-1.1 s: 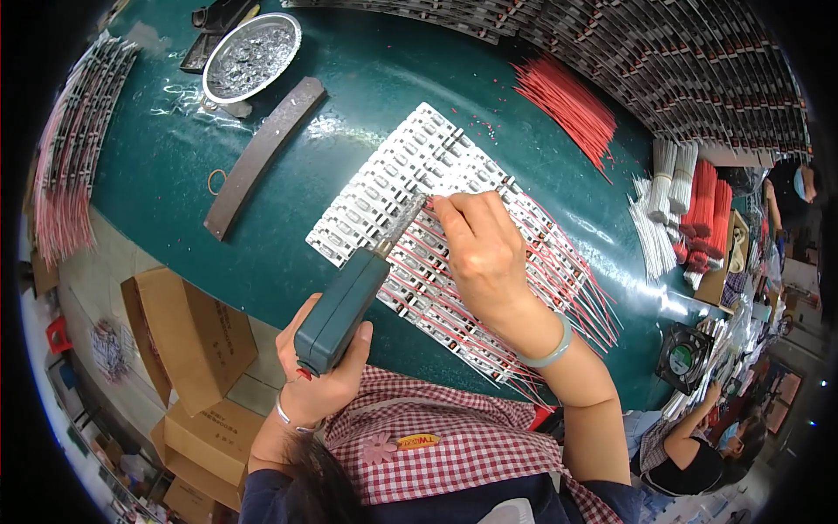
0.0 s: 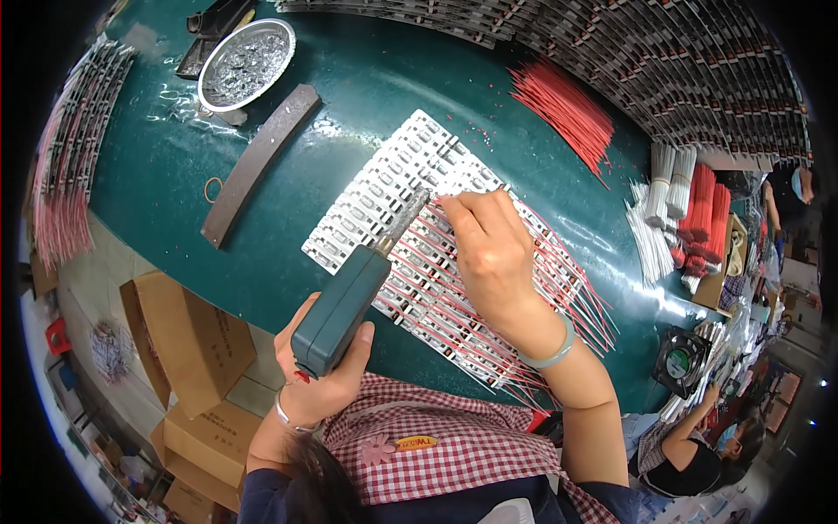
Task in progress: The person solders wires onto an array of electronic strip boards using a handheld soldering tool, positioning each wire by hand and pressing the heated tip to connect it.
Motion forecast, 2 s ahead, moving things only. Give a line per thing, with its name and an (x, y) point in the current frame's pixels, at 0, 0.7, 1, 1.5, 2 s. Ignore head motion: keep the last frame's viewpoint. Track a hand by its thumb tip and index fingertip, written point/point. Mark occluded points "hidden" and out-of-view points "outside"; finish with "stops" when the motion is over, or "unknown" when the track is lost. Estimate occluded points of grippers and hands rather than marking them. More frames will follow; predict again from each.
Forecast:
dark green soldering gun: (346, 299) (339, 302) (343, 294) (356, 284) (363, 281)
left hand: (364, 328)/(357, 308) (360, 331)/(349, 309) (365, 326)/(353, 304) (371, 315)/(366, 292) (372, 311)/(369, 295)

